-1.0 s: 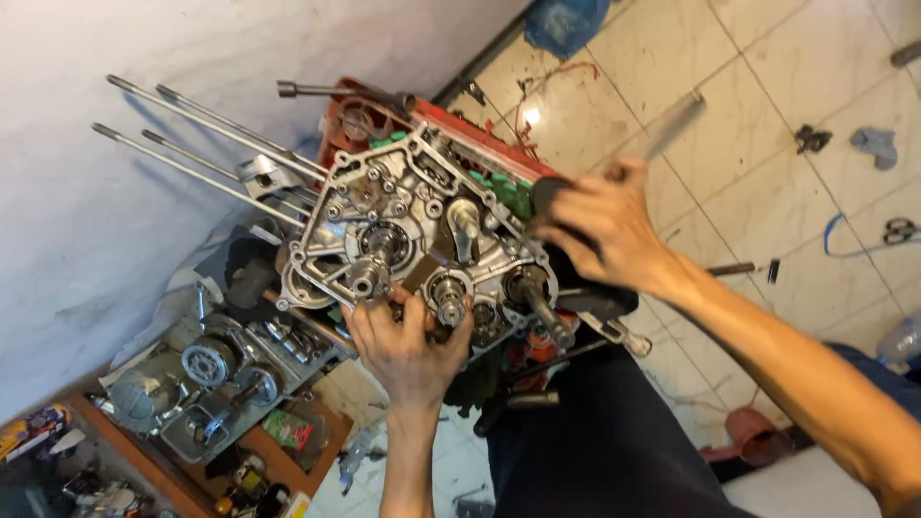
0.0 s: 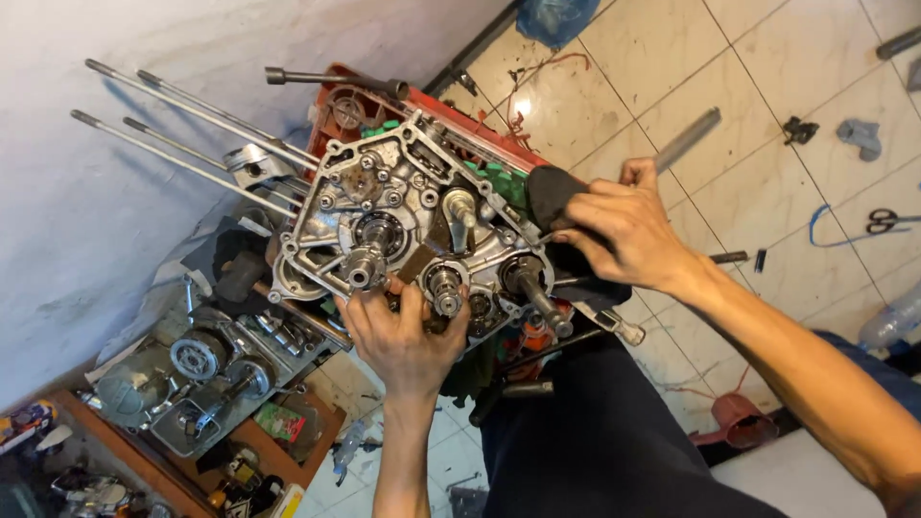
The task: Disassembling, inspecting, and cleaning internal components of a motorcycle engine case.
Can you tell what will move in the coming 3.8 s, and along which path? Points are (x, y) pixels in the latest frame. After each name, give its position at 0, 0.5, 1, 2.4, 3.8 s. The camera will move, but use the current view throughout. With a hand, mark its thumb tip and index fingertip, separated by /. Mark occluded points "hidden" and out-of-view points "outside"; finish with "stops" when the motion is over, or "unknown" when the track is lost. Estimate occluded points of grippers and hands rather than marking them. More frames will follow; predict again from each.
long flat metal scraper blade: (642, 170) (602, 149) (538, 76) (529, 77) hidden
left hand: (464, 297)/(417, 300) (463, 296)/(410, 290) (467, 301)/(410, 287) (463, 308)/(418, 284) (479, 495)/(482, 469)
right hand: (552, 239)/(573, 231) (514, 203)/(526, 198) (444, 140)/(466, 132) (432, 119)/(454, 119) (487, 442)/(485, 430)

